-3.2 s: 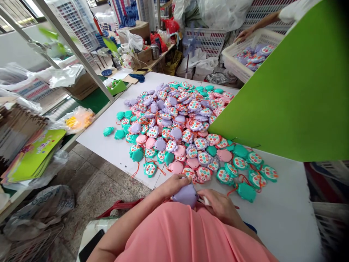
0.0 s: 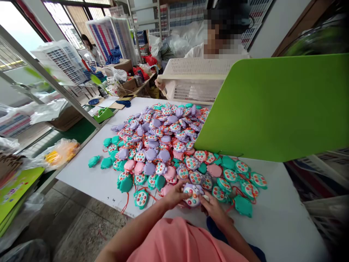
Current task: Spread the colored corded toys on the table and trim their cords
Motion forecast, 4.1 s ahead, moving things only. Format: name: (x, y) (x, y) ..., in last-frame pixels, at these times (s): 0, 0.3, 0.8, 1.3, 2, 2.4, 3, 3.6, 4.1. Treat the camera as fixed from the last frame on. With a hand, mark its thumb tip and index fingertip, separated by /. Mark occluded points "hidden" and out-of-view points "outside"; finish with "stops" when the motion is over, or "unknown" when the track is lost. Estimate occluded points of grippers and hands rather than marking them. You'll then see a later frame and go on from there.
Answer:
purple corded toy: (192, 194) (190, 201) (187, 203) (188, 209) (189, 218) (189, 216) stops
small white cord snips: (206, 197) (202, 202) (209, 205) (200, 210) (199, 210) (198, 210) (198, 216) (199, 213) (199, 211)
left hand: (192, 192)/(191, 183) (187, 191)/(189, 191) (191, 207)/(186, 188) unknown
right hand: (198, 194)/(195, 192) (193, 199)/(192, 196) (207, 194)/(199, 191) (198, 203)/(195, 198) (191, 205)/(191, 206) (195, 198)/(194, 197) (192, 205)/(194, 205) (191, 203)/(194, 206) (195, 200)/(195, 198)

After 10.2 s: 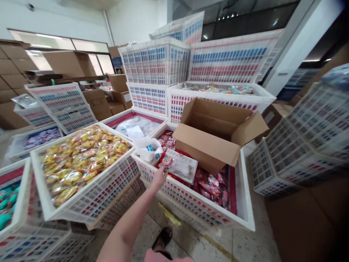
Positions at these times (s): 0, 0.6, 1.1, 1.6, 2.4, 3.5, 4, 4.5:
pink corded toy with blue tag: (166, 161) (177, 168) (188, 176) (204, 178) (206, 183) (201, 184) (209, 193) (228, 210)

